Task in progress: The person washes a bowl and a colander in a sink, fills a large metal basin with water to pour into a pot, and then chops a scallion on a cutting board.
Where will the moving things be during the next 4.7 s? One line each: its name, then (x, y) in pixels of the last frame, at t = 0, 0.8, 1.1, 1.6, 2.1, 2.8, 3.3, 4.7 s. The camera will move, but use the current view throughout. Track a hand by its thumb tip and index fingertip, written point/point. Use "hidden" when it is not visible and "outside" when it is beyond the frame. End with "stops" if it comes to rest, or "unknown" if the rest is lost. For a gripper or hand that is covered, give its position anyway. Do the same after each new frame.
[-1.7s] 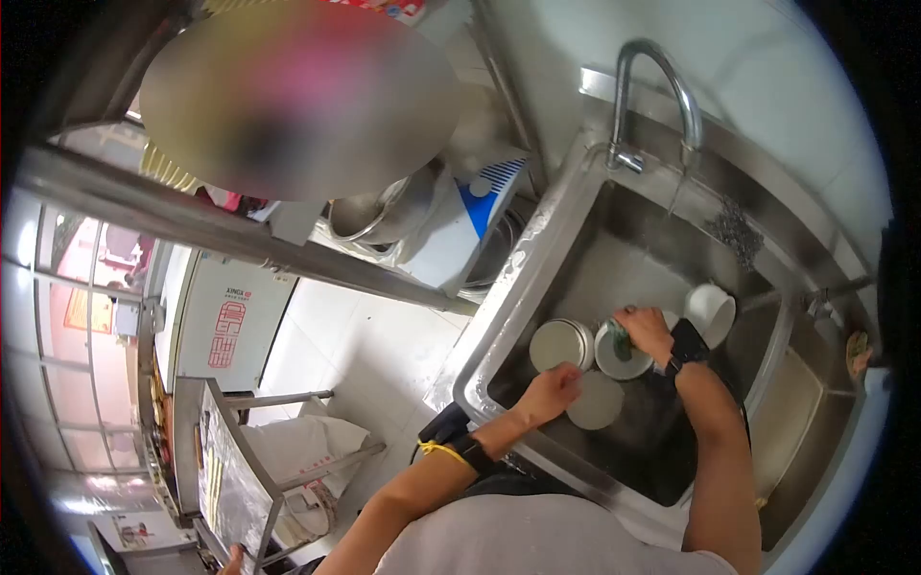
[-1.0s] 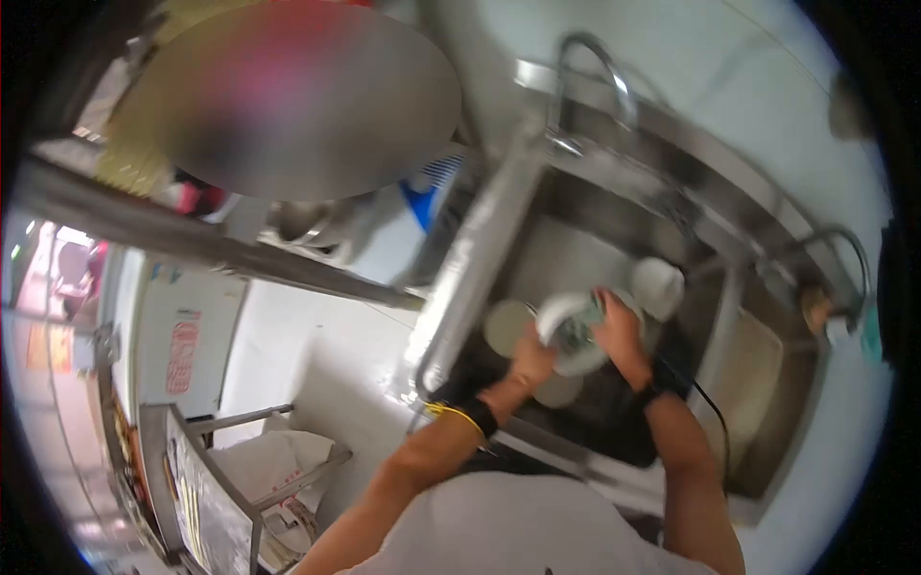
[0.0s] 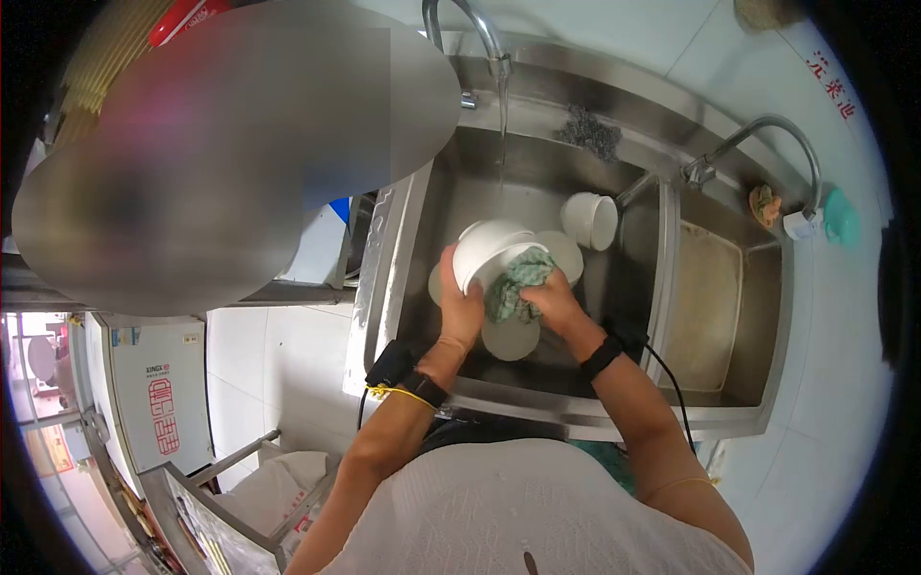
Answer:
white ceramic bowl: (504, 267) (567, 303) (563, 307) (575, 313) (545, 310) (469, 328) (315, 387) (211, 462)
white ceramic bowl: (488, 247) (464, 229) (475, 236) (500, 254) (490, 290) (404, 343) (342, 380) hidden
green dishcloth: (518, 283) (585, 319) (577, 359) (577, 375) (566, 329) (513, 340) (500, 281) (500, 281)
large steel basin: (218, 229) (218, 229) (218, 229) (218, 229) (218, 229) (218, 229) (218, 229) (197, 250)
left hand: (474, 285)/(456, 248) (460, 260)/(456, 232) (467, 249)/(470, 235) (466, 269)/(469, 229) (466, 304)/(450, 260) (451, 354)/(426, 305) (324, 425)/(313, 385) (217, 482)/(216, 463)
right hand: (520, 291)/(515, 264) (569, 319)/(565, 295) (571, 328)/(556, 315) (578, 306)/(548, 297) (545, 328)/(540, 306) (503, 352)/(494, 322) (475, 214)/(488, 181) (238, 259)/(249, 265)

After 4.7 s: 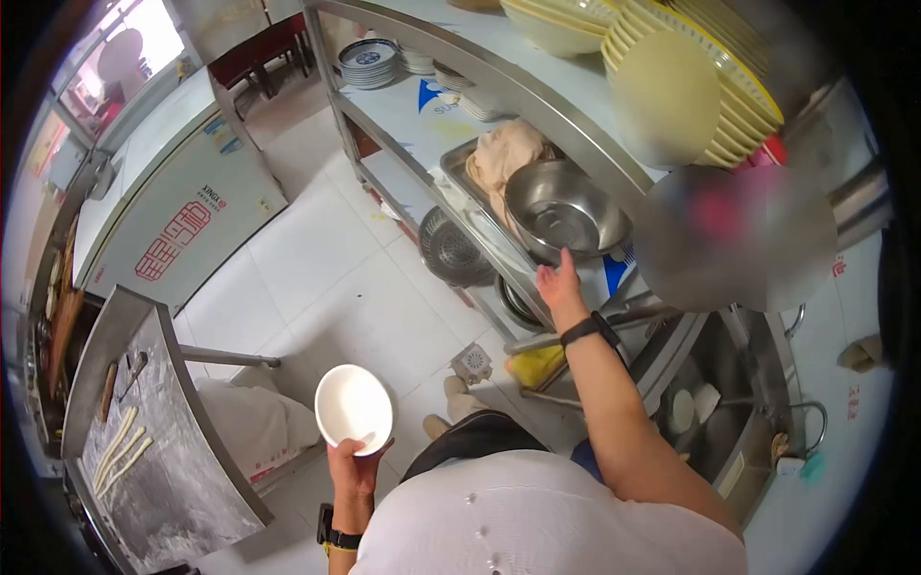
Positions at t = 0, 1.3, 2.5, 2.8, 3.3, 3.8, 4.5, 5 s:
white ceramic bowl: (353, 410) (420, 401) hidden hidden hidden (607, 539) (473, 453) (472, 328)
white ceramic bowl: hidden (432, 419) hidden hidden hidden (596, 552) hidden hidden
large steel basin: (564, 210) (634, 504) outside outside outside outside (668, 546) (671, 485)
left hand: (361, 446)/(350, 411) (403, 435)/(421, 406) outside outside outside (584, 557)/(597, 537) (460, 486)/(470, 453) (453, 354)/(467, 319)
right hand: (562, 250)/(550, 258) (560, 549)/(576, 538) outside outside outside outside outside (612, 540)/(614, 535)

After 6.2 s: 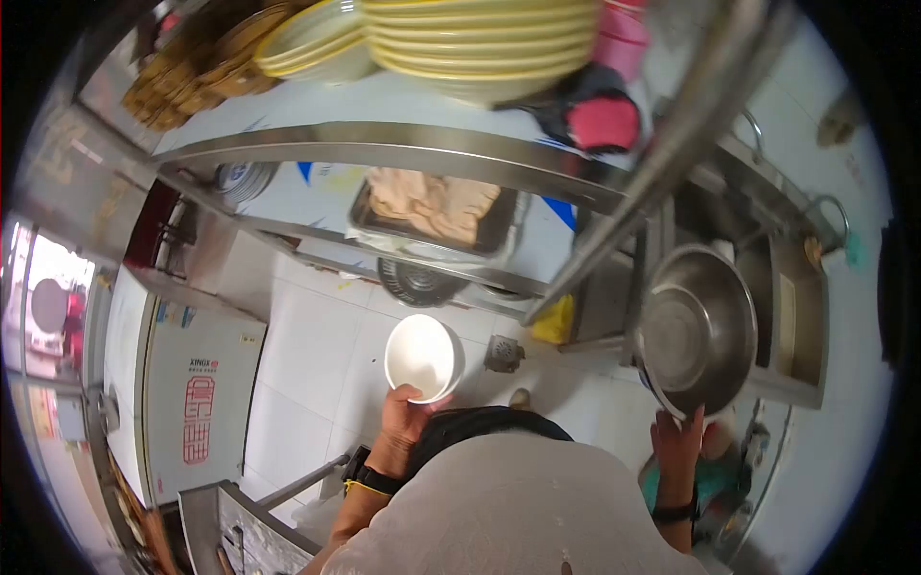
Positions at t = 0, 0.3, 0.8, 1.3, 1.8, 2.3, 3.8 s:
white ceramic bowl: (420, 358) (324, 347) (269, 334) (251, 348) (235, 340) (201, 331) (346, 234)
white ceramic bowl: (449, 356) (383, 349) (294, 336) (276, 346) (259, 337) (221, 332) hidden
metal tray with beige cloth: (435, 210) (435, 210) (435, 210) (435, 210) (419, 205) (313, 209) (313, 198)
left hand: (418, 388)/(422, 364) (331, 377)/(342, 352) (278, 361)/(289, 342) (263, 374)/(270, 358) (250, 366)/(257, 353) (213, 355)/(220, 342) (333, 255)/(353, 234)
right hand: (699, 410)/(675, 404) (625, 411)/(614, 407) (490, 310)/(489, 297) (506, 258)/(521, 252) (493, 276)/(492, 272) (385, 285)/(378, 265) (672, 376)/(668, 373)

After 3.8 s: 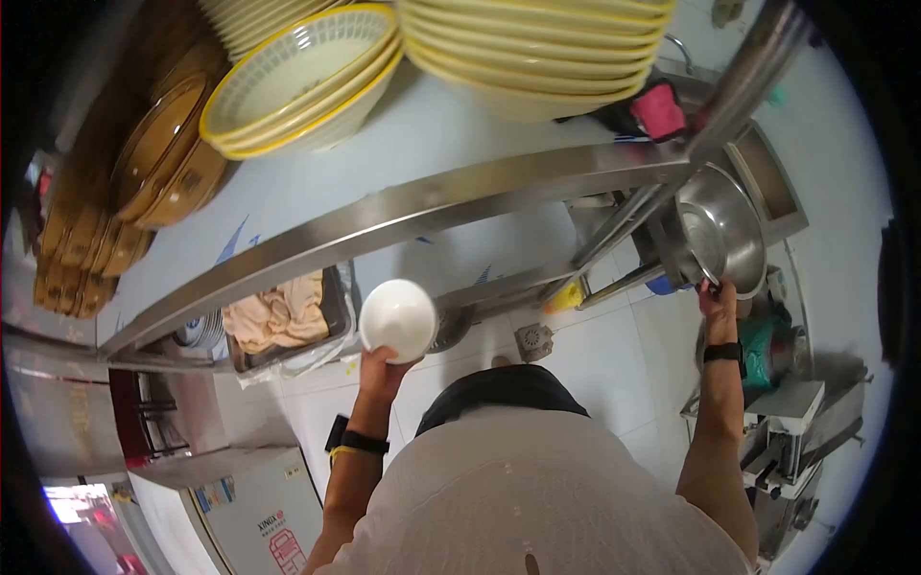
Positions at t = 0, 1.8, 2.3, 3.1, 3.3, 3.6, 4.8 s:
white ceramic bowl: (397, 322) hidden (503, 192) stops
large steel basin: (715, 230) (449, 299) (552, 347) (781, 398) (800, 372) (818, 343) (710, 145)
left hand: (394, 353)/(394, 319) (356, 378)/(352, 360) (386, 378)/(380, 361) (685, 355)/(682, 344) (723, 323)/(721, 314) (776, 280)/(774, 273) (628, 94)/(622, 97)
right hand: (719, 275)/(713, 275) (503, 348)/(498, 345) (572, 404)/(571, 398) (753, 438)/(752, 439) (777, 413)/(776, 415) (802, 389)/(802, 390) (739, 174)/(728, 168)

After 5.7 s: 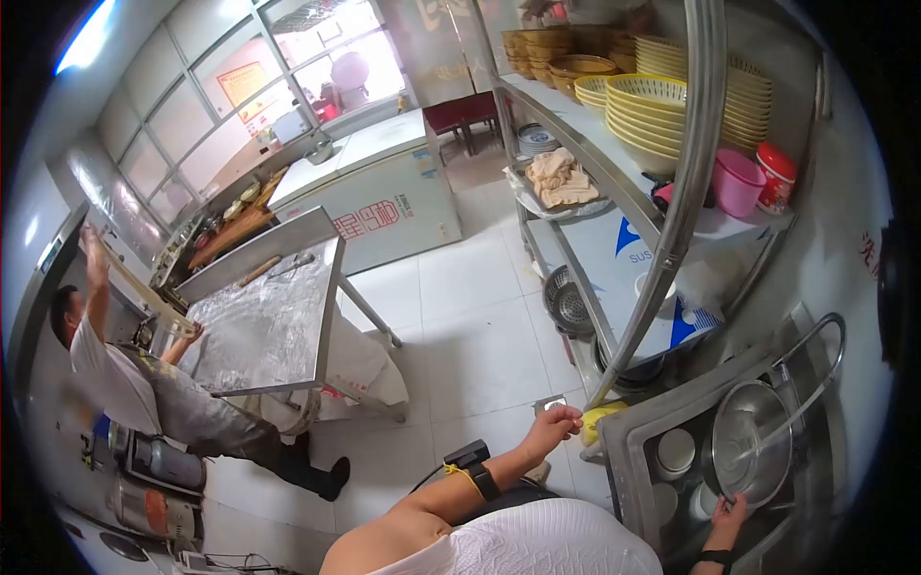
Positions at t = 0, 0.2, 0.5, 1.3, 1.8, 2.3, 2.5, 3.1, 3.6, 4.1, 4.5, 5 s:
left hand: (570, 422)/(577, 419) (562, 414)/(567, 412) (547, 409)/(548, 402) (547, 402)/(551, 395) (547, 404)/(552, 397) (545, 404)/(550, 397) (541, 405)/(546, 397) (539, 402)/(544, 396) (509, 395)/(511, 388) (496, 396)/(497, 391) stops
right hand: (735, 492)/(739, 491) (717, 502)/(738, 493) (730, 489)/(727, 489) (728, 496)/(723, 495) (727, 496)/(722, 495) (726, 495)/(722, 494) (725, 496)/(721, 493) (713, 501)/(728, 494) (735, 491)/(733, 486) (746, 487)/(741, 487) (744, 490)/(740, 488) (739, 491)/(735, 489)

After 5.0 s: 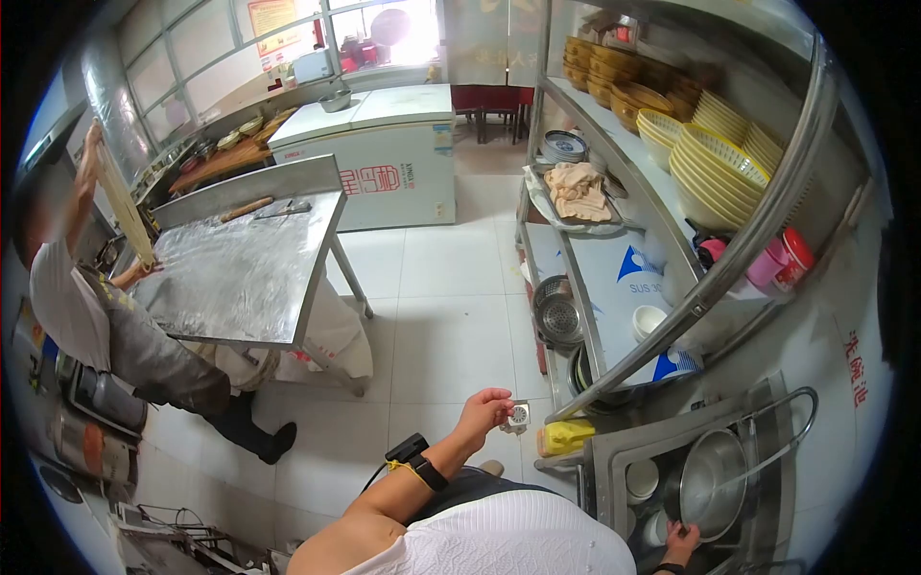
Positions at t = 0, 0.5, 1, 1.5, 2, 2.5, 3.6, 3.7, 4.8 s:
left hand: (509, 402)/(509, 395) (519, 401)/(519, 395) (535, 396)/(536, 390) (565, 377)/(568, 371) (711, 410)/(715, 409) (738, 433)/(741, 430) (740, 439)/(744, 440) stops

